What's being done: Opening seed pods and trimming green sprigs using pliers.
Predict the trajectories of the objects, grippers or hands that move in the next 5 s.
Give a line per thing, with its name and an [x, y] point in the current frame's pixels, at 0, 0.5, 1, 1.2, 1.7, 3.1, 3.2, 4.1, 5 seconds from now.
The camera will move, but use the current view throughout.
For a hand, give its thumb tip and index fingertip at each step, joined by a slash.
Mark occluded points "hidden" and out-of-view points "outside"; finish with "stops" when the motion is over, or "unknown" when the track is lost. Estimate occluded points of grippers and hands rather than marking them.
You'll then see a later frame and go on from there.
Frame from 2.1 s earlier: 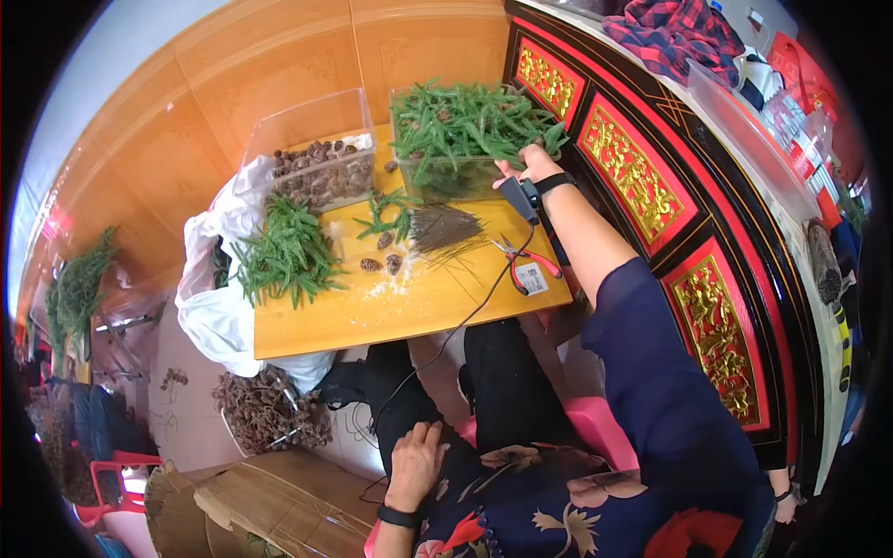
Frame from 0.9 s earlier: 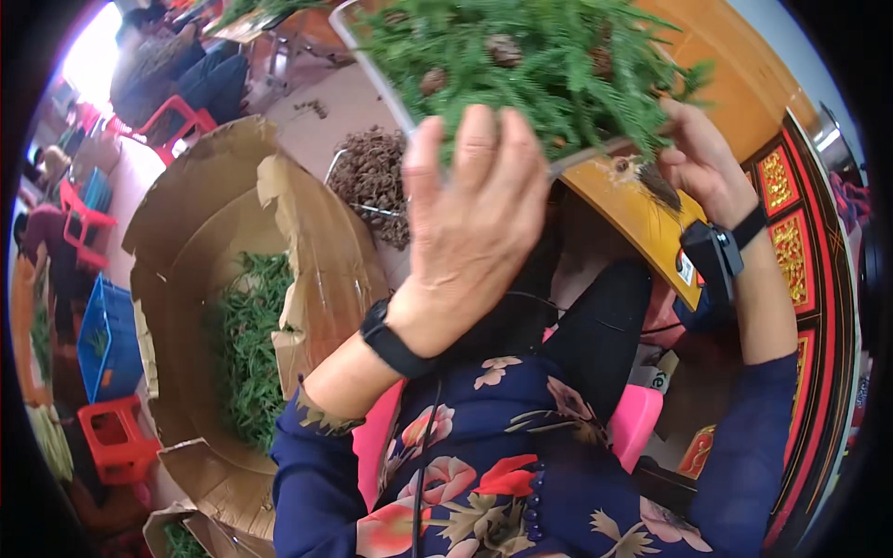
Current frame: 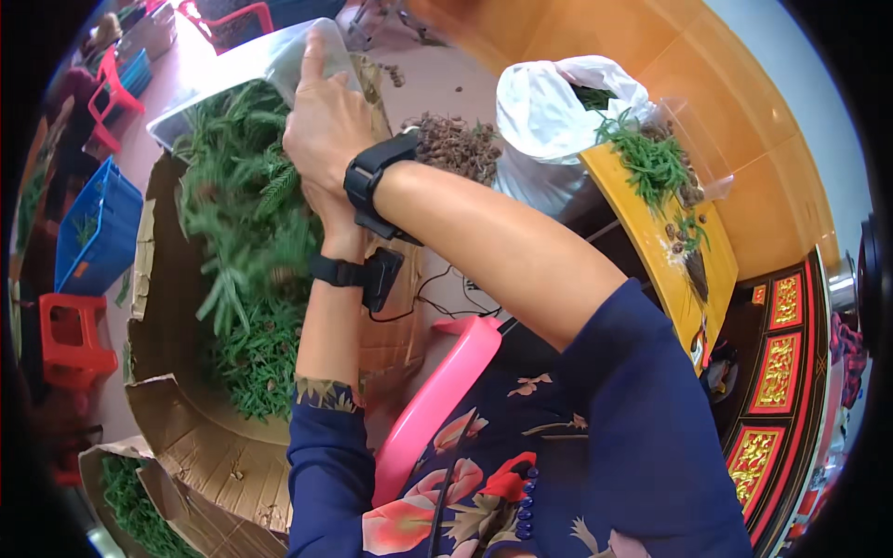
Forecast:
clear plastic bin: [251, 91] [201, 100] [181, 179] [182, 172] [668, 154] [739, 239] [744, 242] [737, 257] hidden
heap of green sprigs with pine cones: [248, 195] [215, 244] [298, 255] stops
left hand: [298, 156]/[317, 132] [239, 133]/[253, 104] [97, 245]/[111, 202] [100, 209]/[119, 166] [537, 245]/[567, 230] [523, 346]/[544, 324] [531, 345]/[553, 325] [580, 345]/[604, 319] [560, 328]/[577, 303]
right hand: [304, 117]/[334, 39] [244, 139]/[242, 29] [599, 233]/[607, 186] [631, 258]/[634, 226] [660, 274]/[609, 254] [737, 259]/[732, 256] [737, 249]/[735, 247] [712, 223]/[712, 232] [712, 230]/[723, 237]

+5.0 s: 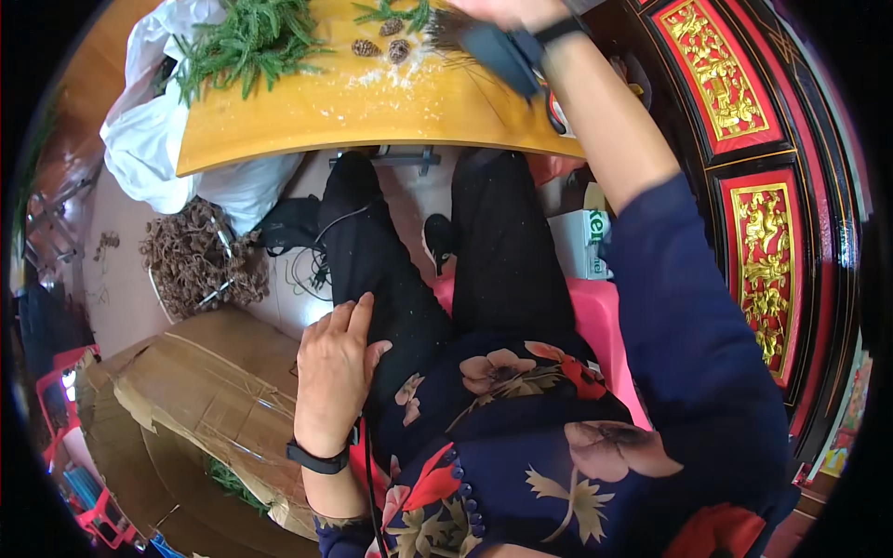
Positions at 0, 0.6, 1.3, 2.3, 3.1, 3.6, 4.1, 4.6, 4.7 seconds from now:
small bunch of green sprigs: [395, 14] [395, 14] [395, 14] hidden [378, 41] [376, 33] stops
thin wire piece: hidden hidden hidden [471, 102] [471, 102] [471, 102] [449, 110] [446, 113] [443, 119]
left hand: [381, 344]/[367, 296] [367, 329]/[352, 290] [361, 179]/[349, 137] outside [388, 34]/[380, 19] [434, 117]/[443, 87] [343, 56]/[335, 41] [375, 89]/[368, 72] [375, 89]/[368, 70]
right hand: outside [490, 301]/[458, 276] [415, 215]/[411, 207] [511, 127]/[518, 116] [513, 126]/[518, 116] [503, 118]/[511, 108] [490, 128]/[488, 119] [463, 155]/[480, 132] [461, 158]/[481, 131]

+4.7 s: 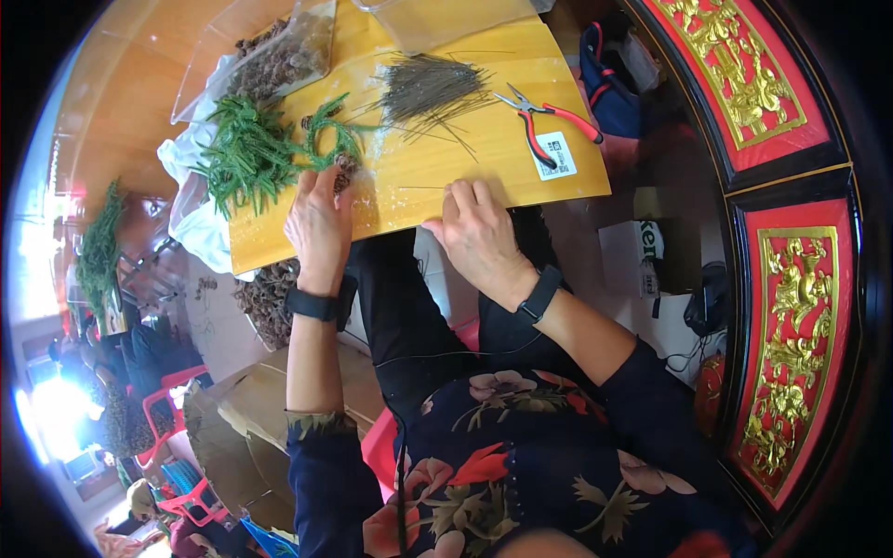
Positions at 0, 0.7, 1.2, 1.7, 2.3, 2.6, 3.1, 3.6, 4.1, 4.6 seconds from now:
small brown pine cone: [339, 183] [376, 303] [401, 303] [408, 298] [416, 302] [399, 331] [398, 358] [389, 363] [389, 359] [398, 344]
thin wire piece: [423, 187] [407, 187] [425, 210] [430, 208] [433, 246] [427, 331] [428, 364] [433, 367] stops
left hand: [347, 188]/[336, 172] [376, 306]/[369, 292] [401, 313]/[395, 297] [409, 309]/[402, 294] [405, 316]/[410, 290] [400, 359]/[388, 327] [391, 391]/[388, 354] [375, 389]/[388, 358] [375, 387]/[389, 355] [399, 387]/[385, 336]
right hand: [437, 230]/[450, 198] [446, 219]/[433, 196] [462, 221]/[444, 209] [455, 223]/[450, 217] [452, 251]/[446, 239] [461, 371]/[451, 363] [459, 400]/[456, 403] [473, 404]/[466, 409] stops

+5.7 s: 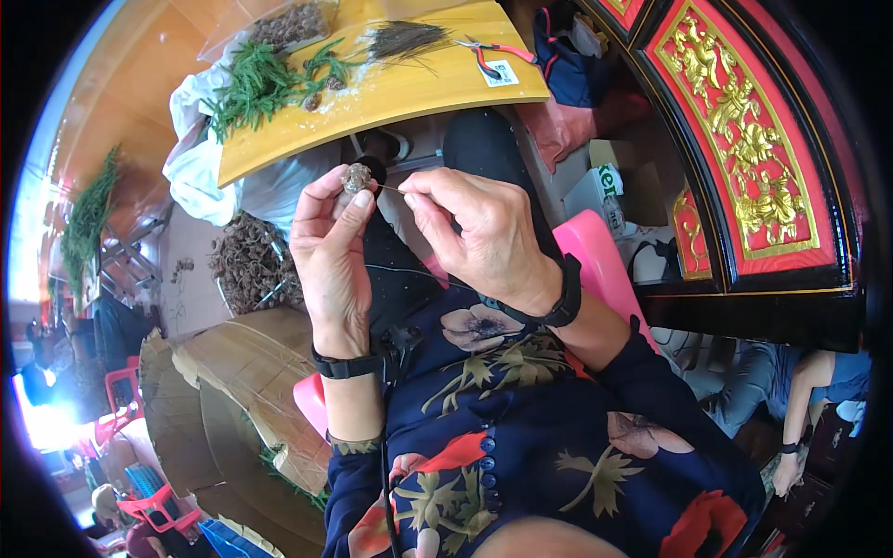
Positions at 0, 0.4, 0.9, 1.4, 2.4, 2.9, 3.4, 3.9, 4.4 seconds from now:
small brown pine cone: [357, 179] [374, 180] [379, 192] [377, 194] [379, 203] [389, 195] [381, 198] [393, 200] [393, 204]
thin wire piece: [391, 188] [396, 193] [395, 199] [393, 204] [397, 208] [407, 201] [401, 193] stops
left hand: [365, 199]/[343, 172] [385, 200]/[362, 177] [349, 192]/[360, 177] [340, 187]/[362, 176] [357, 197]/[370, 175] [366, 195]/[376, 177] [358, 194]/[368, 177] [365, 188]/[382, 178] [363, 185]/[384, 177]
right hand: [422, 199]/[416, 187] [416, 204]/[417, 192] [414, 204]/[417, 197] [414, 206]/[417, 204] [420, 202]/[420, 198] [426, 199]/[429, 199] [424, 195]/[420, 190] [430, 189]/[433, 183] [429, 189]/[432, 185]

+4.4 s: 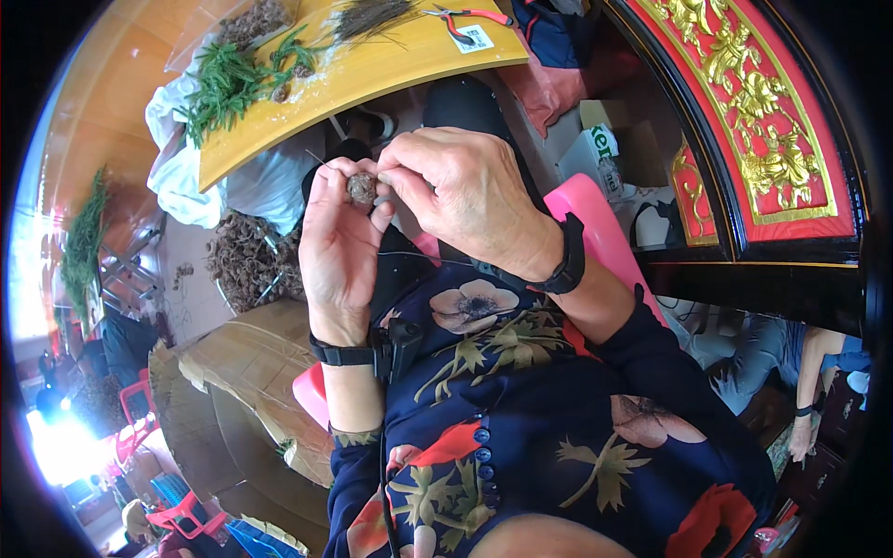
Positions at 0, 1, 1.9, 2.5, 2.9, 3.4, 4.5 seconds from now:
small brown pine cone: [363, 188] hidden [398, 211] [378, 206] [348, 226] [308, 247] [304, 237]
thin wire piece: [374, 176] [357, 161] [397, 177] [382, 161] [348, 179] [300, 200] [295, 183]
left hand: [328, 173]/[349, 161] [382, 187]/[402, 193] [385, 184]/[411, 207] [363, 178]/[385, 198] [337, 201]/[355, 215] [294, 224]/[316, 235] [288, 216]/[311, 227]
right hand: [398, 168]/[401, 163] [370, 178]/[359, 177] [396, 159]/[389, 159] [392, 169]/[384, 171] [475, 243]/[501, 229] [517, 256]/[534, 231] [459, 220]/[458, 218]

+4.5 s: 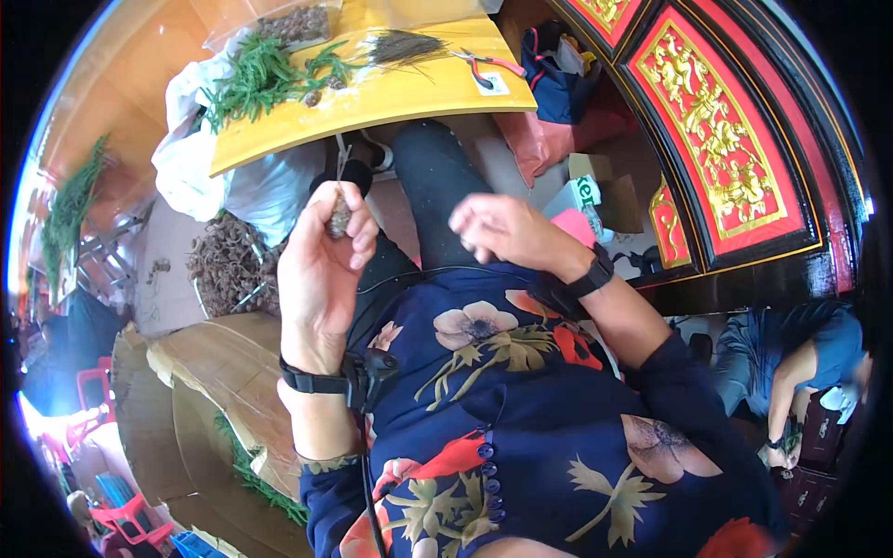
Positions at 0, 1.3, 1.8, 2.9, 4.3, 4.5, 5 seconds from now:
small brown pine cone: [338, 216] hidden [378, 216] [380, 226] [362, 218] [371, 213] [379, 221]
thin wire piece: [342, 165] hidden hidden hidden [385, 204] [372, 203] [364, 190]
left hand: [326, 194]/[348, 208] [382, 211]/[389, 215] [376, 219]/[391, 221] [368, 220]/[375, 223] [378, 217]/[384, 216] [365, 210]/[375, 211] [374, 210]/[387, 214]
right hand: [464, 237]/[462, 237] [400, 202]/[392, 194] [405, 204]/[396, 196] [394, 213]/[382, 205] [387, 188]/[380, 180] [388, 199]/[389, 190] [383, 197]/[380, 188]

